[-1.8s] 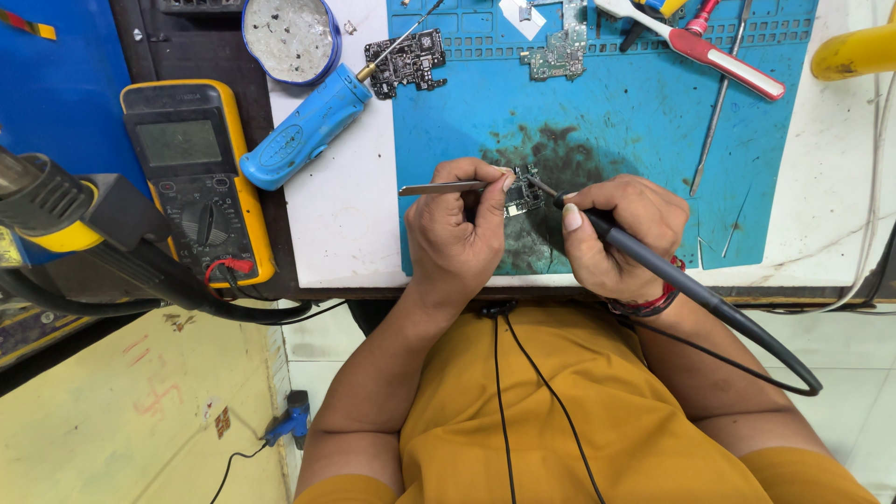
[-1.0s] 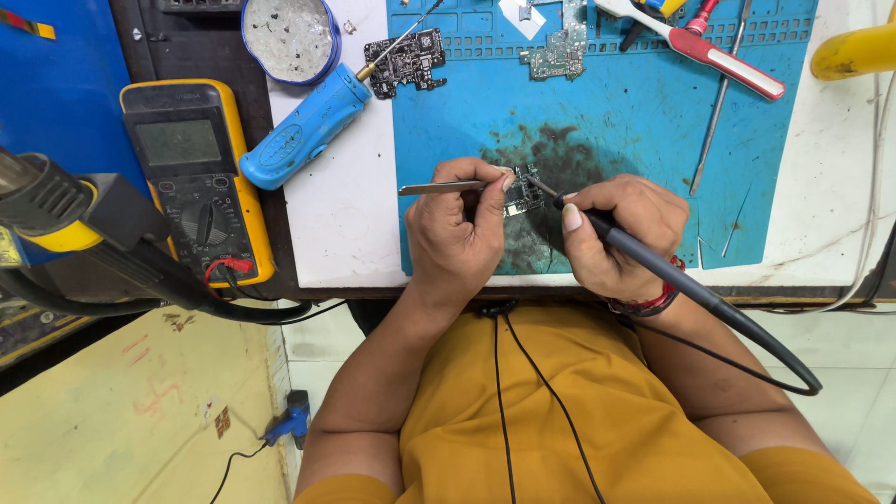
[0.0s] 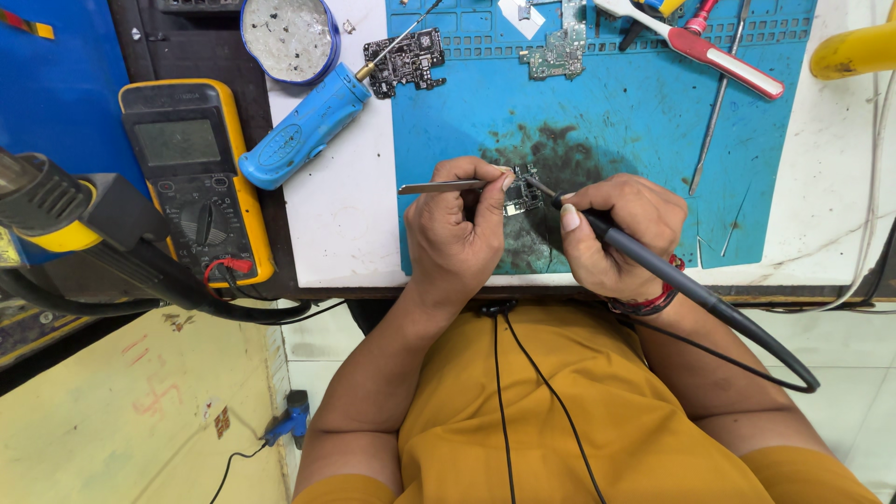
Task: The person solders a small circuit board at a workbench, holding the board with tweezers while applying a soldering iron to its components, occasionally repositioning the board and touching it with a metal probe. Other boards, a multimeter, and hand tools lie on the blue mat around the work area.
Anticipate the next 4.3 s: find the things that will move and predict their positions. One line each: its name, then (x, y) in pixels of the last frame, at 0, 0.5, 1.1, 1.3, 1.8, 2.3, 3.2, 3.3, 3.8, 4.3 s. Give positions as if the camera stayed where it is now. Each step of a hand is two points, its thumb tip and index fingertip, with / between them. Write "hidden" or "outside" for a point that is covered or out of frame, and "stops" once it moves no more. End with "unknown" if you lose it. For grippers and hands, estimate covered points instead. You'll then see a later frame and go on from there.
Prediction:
soldering iron with dark grey handle: (634, 249) (633, 251) (633, 252) (633, 252) (637, 249) (632, 244) (616, 235) (599, 224) (559, 216) (559, 214)
left hand: (506, 175)/(494, 171) (504, 175)/(490, 173) (504, 173)/(489, 171) (504, 174)/(491, 172) (504, 176)/(490, 172) (574, 376)/(581, 374) outside outside outside (569, 497)/(637, 452)
right hand: (570, 203)/(581, 204) (568, 207)/(579, 205) (566, 206)/(579, 204) (567, 205)/(580, 204) (572, 203)/(582, 201) (574, 190)/(583, 179) (569, 185)/(565, 163) (561, 186)/(563, 158) (532, 201)/(531, 150) (517, 202)/(539, 151)

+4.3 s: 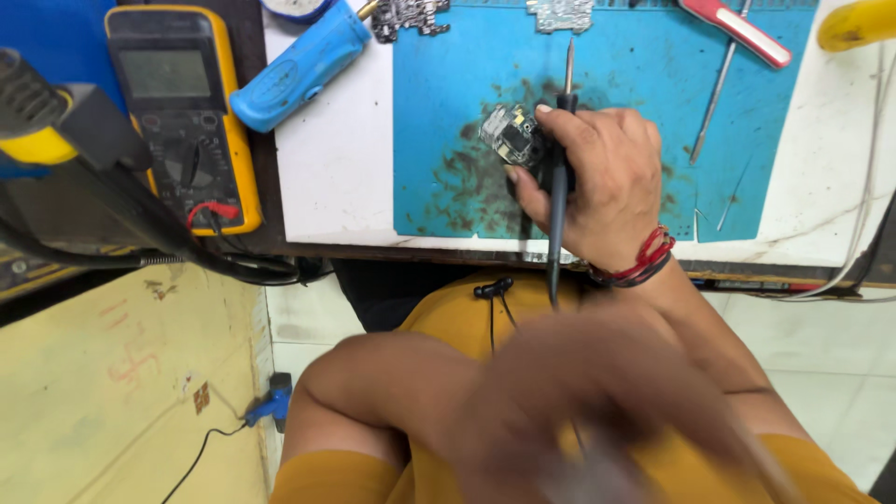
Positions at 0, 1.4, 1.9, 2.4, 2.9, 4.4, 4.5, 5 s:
soldering iron with dark grey handle: (560, 179) (657, 201) stops
left hand: (563, 433)/(633, 398) (507, 139)/(495, 130) stops
right hand: (517, 168)/(543, 112) (597, 163)/(599, 167) (594, 163)/(597, 170) (590, 158)/(594, 166) (590, 158)/(594, 166) (587, 160)/(590, 170) stops

